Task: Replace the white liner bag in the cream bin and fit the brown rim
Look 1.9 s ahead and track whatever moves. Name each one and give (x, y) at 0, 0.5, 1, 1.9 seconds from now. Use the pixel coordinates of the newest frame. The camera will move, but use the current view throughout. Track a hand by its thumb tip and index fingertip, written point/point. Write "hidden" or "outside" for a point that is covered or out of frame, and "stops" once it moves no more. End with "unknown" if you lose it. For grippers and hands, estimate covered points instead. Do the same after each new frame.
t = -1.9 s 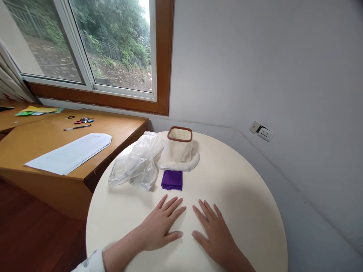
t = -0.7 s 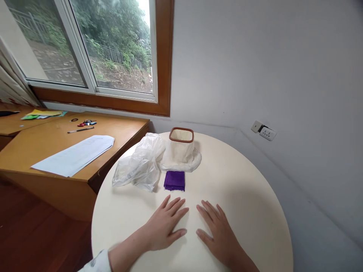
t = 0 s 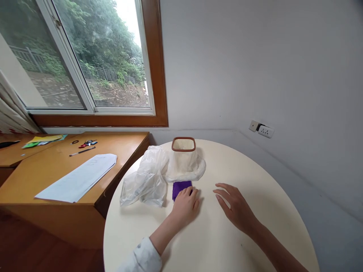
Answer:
brown rectangular bin rim: (184, 144) (183, 144) (190, 145) (212, 173)
small cream plastic bin: (184, 157) (183, 157) (189, 159) (209, 193)
white liner bag with paper scraps: (185, 165) (182, 165) (186, 167) (209, 205)
folded purple cloth: (181, 189) (174, 189) (170, 191) (170, 194)
left hand: (198, 198)/(199, 193) (189, 196)/(188, 195) (185, 196)/(183, 196) (201, 203)/(184, 175)
right hand: (220, 197)/(214, 192) (186, 153)/(183, 148) (191, 153)/(192, 154) (223, 188)/(219, 189)

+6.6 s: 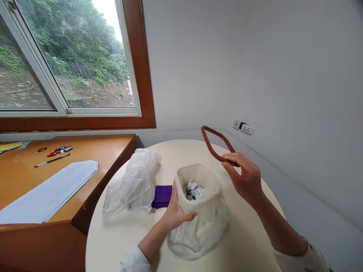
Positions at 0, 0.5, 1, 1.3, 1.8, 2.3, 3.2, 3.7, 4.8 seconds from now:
brown rectangular bin rim: (219, 146) (229, 155) (228, 162) (230, 163) (229, 165) (229, 167) (231, 176) stops
small cream plastic bin: (196, 200) (198, 199) (199, 194) (199, 193) (199, 194) (201, 194) (202, 201) stops
white liner bag with paper scraps: (197, 216) (198, 215) (198, 209) (199, 209) (199, 210) (200, 211) (200, 207) (204, 188) (190, 160)
right hand: (224, 163)/(222, 163) (224, 164)/(221, 163) (224, 172)/(220, 172) (225, 172)/(222, 172) (225, 175)/(221, 175) (226, 177)/(223, 171) (221, 177)/(221, 179) (241, 164)/(239, 162) (210, 142)/(203, 140)

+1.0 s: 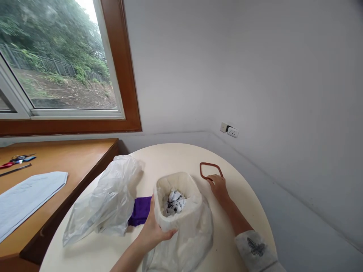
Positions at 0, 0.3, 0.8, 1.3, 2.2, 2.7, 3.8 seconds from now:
brown rectangular bin rim: (211, 172) (213, 172) (212, 174) (211, 177) (211, 191) stops
small cream plastic bin: (178, 211) (178, 210) (178, 212) (180, 212) (178, 223) stops
white liner bag with paper scraps: (180, 226) (181, 226) (180, 228) (182, 228) (182, 222) (184, 203) (166, 175)
left hand: (175, 228)/(157, 190) (175, 227)/(157, 190) (176, 228)/(159, 189) (175, 236)/(159, 189) (151, 205)/(152, 209) (125, 189)/(131, 179) (163, 140)/(161, 145)
right hand: (210, 179)/(206, 179) (211, 179)/(208, 179) (211, 182)/(207, 181) (212, 184)/(209, 177) (206, 186)/(206, 187) (224, 172)/(223, 169) (187, 153)/(182, 150)

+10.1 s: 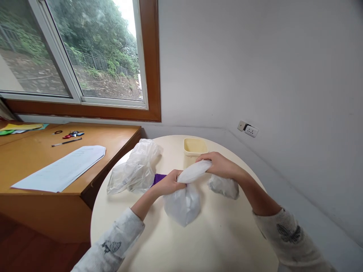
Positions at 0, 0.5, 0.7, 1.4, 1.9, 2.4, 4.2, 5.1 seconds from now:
white liner bag with paper scraps: (188, 194) (182, 196) (181, 195) (190, 186) (192, 188) (179, 193) (187, 207) (186, 189)
left hand: (188, 188)/(188, 187) (181, 193)/(200, 179) (182, 187)/(197, 186) (195, 171)/(198, 160) (184, 169)/(188, 156) (183, 171)/(189, 169) unknown
right hand: (206, 169)/(199, 170) (220, 158)/(213, 157) (219, 159)/(216, 160) (205, 168)/(201, 166) (202, 192)/(199, 198) (183, 205)/(187, 208) (182, 188)/(179, 186) (196, 174)/(196, 174)

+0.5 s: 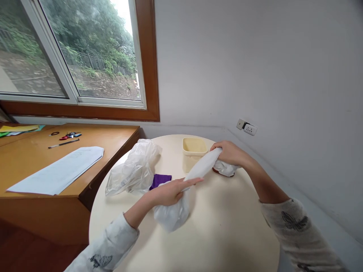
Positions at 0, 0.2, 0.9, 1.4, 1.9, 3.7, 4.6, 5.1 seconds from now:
white liner bag with paper scraps: (181, 197) (181, 195) (189, 186) (192, 188) (178, 194) (186, 208) (186, 189) (184, 194)
left hand: (180, 193)/(199, 179) (181, 188)/(197, 187) (194, 171)/(197, 160) (183, 169)/(188, 156) (182, 171)/(188, 169) unknown
right hand: (219, 158)/(213, 156) (218, 159)/(215, 160) (204, 168)/(200, 166) (201, 193)/(198, 198) (182, 206)/(187, 209) (181, 189)/(178, 186) (195, 174)/(195, 174) (191, 178)/(184, 171)

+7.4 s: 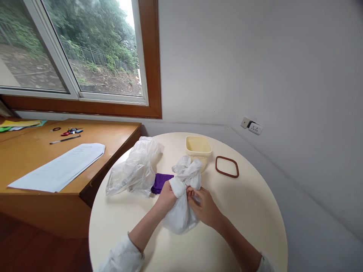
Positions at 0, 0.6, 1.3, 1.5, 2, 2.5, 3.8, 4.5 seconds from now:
white liner bag with paper scraps: (183, 199) (183, 198) (187, 200) (189, 202) (188, 204) (188, 211) (190, 214) (188, 207)
left hand: (189, 187)/(191, 182) (185, 192)/(191, 183) (191, 190)/(193, 189) (192, 192)/(194, 194) (192, 193)/(192, 196) (193, 195)/(188, 198) (192, 199)/(187, 207) (187, 194)/(184, 195)
right hand: (189, 196)/(185, 198) (181, 196)/(184, 188) (197, 184)/(194, 182) (198, 185)/(194, 178) (197, 187)/(192, 181) (198, 189)/(193, 192) (199, 191)/(188, 184) (196, 188)/(193, 189)

